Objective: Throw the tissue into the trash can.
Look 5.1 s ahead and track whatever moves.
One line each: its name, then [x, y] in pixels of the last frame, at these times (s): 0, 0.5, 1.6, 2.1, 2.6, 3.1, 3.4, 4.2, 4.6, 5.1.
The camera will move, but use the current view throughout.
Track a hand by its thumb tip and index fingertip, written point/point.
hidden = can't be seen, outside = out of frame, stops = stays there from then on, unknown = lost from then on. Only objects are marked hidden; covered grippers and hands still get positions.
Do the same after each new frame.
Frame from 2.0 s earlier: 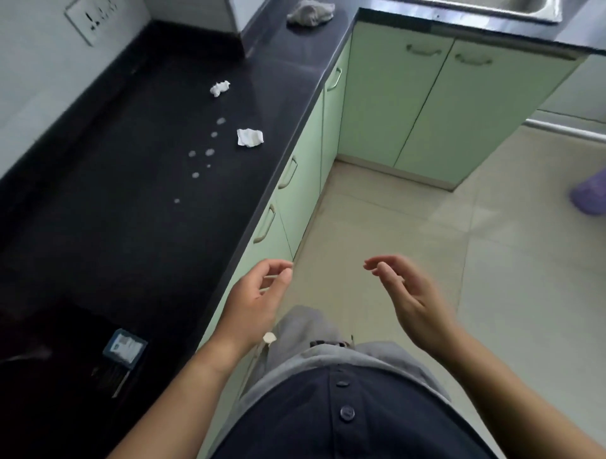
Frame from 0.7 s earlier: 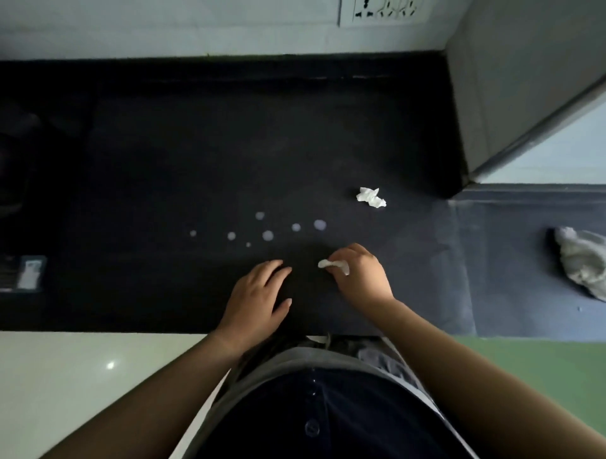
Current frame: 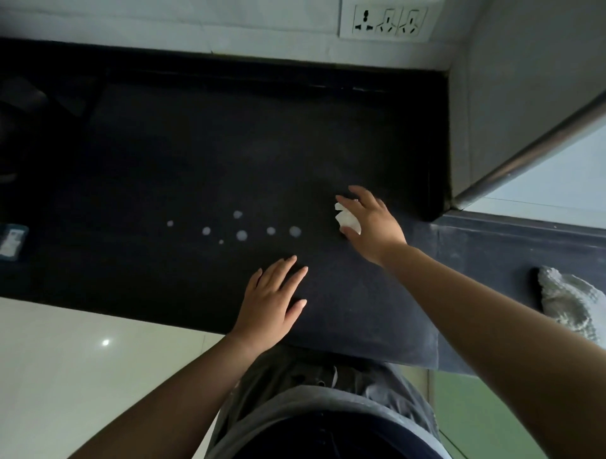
flat white tissue: [348, 221] [354, 266] [324, 458] outside outside outside outside outside outside outside
left hand: [302, 301]/[302, 270] [301, 301]/[303, 270] [284, 367]/[310, 343] outside outside unknown
right hand: [345, 225]/[341, 193] [350, 257]/[351, 249] outside/[334, 454] outside outside unknown

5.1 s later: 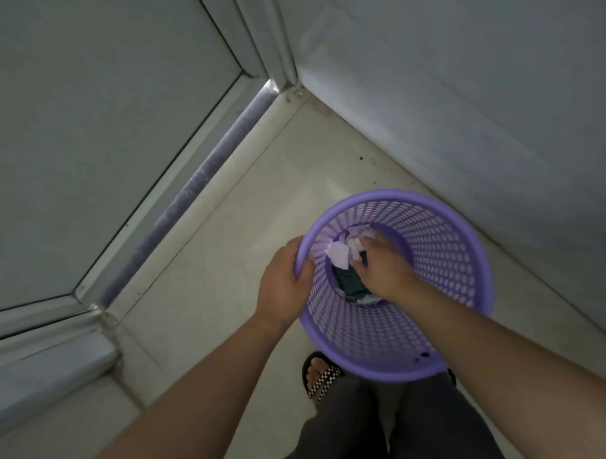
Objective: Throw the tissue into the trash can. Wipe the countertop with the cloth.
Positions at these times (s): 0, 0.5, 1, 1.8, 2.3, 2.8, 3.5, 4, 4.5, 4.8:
flat white tissue: [339, 254] [359, 266] [359, 266] [359, 266] [359, 266] hidden hidden hidden hidden hidden
left hand: [311, 255]/[314, 239] [267, 315]/[245, 237] unknown
right hand: [351, 256]/[361, 236] [498, 417]/[475, 342] unknown

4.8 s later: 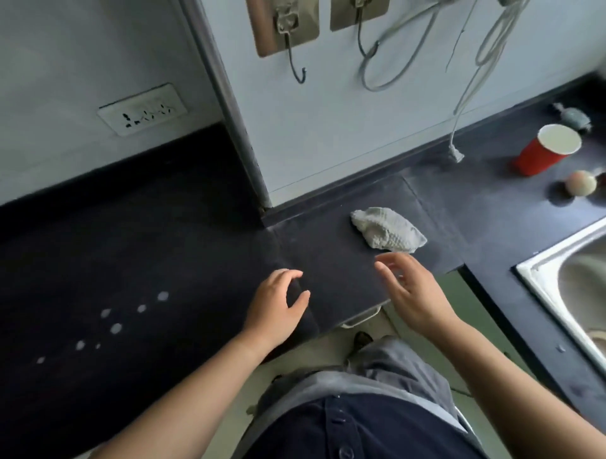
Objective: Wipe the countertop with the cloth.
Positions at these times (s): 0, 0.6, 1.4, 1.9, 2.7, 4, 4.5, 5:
gray cleaning cloth: [388, 229] [368, 224] [333, 246] [204, 324] [194, 293] [135, 302] [135, 290] [136, 302]
left hand: [306, 290]/[303, 273] [319, 279]/[306, 252] [307, 309]/[297, 280] [149, 399]/[140, 370] [136, 394]/[128, 365] [87, 367]/[84, 346] [18, 366]/[22, 340] [11, 376]/[22, 343]
right hand: [377, 265]/[373, 263] [368, 223]/[364, 200] [327, 252]/[324, 236] [190, 346]/[193, 318] [180, 311]/[184, 287] [115, 320]/[125, 296] [101, 306]/[122, 286] [100, 318]/[120, 299]

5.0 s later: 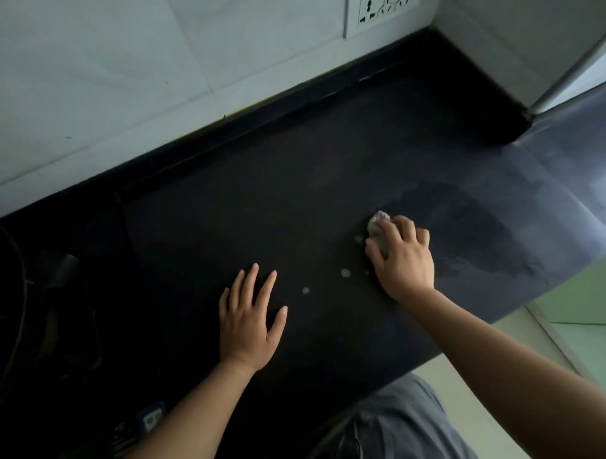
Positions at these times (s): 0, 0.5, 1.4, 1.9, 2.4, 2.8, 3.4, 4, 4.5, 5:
gray cleaning cloth: [380, 230] [374, 248] [307, 283] [289, 281] [299, 277] [314, 276] [357, 277] [370, 279] [472, 323] outside
left hand: [283, 307]/[271, 275] [283, 307]/[272, 275] [265, 332]/[259, 301] [240, 364]/[238, 330] [240, 363]/[237, 329] [239, 363]/[237, 330] [282, 360]/[278, 324] [289, 365]/[286, 325] [368, 375]/[348, 327] outside
right hand: [369, 242]/[380, 222] [367, 260]/[373, 240] [300, 303]/[301, 277] [282, 302]/[286, 278] [291, 295]/[296, 272] [304, 291]/[313, 269] [345, 294]/[357, 268] [352, 296]/[367, 265] [458, 336]/[463, 303] outside

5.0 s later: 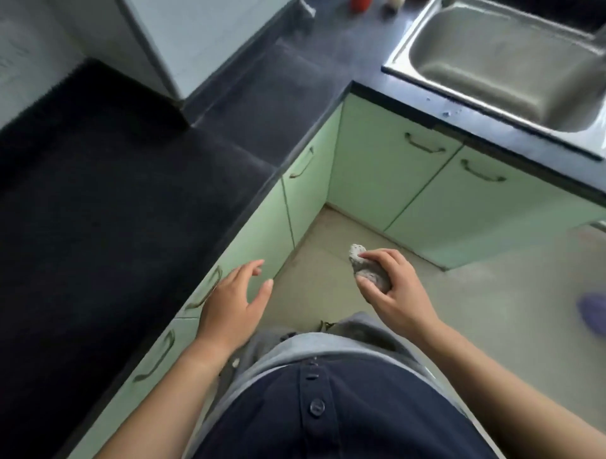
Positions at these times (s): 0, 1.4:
gray cleaning cloth: [368, 268] [293, 50]
left hand: [268, 280]/[263, 261] [274, 105]/[259, 108]
right hand: [359, 279]/[357, 258] [293, 59]/[282, 51]

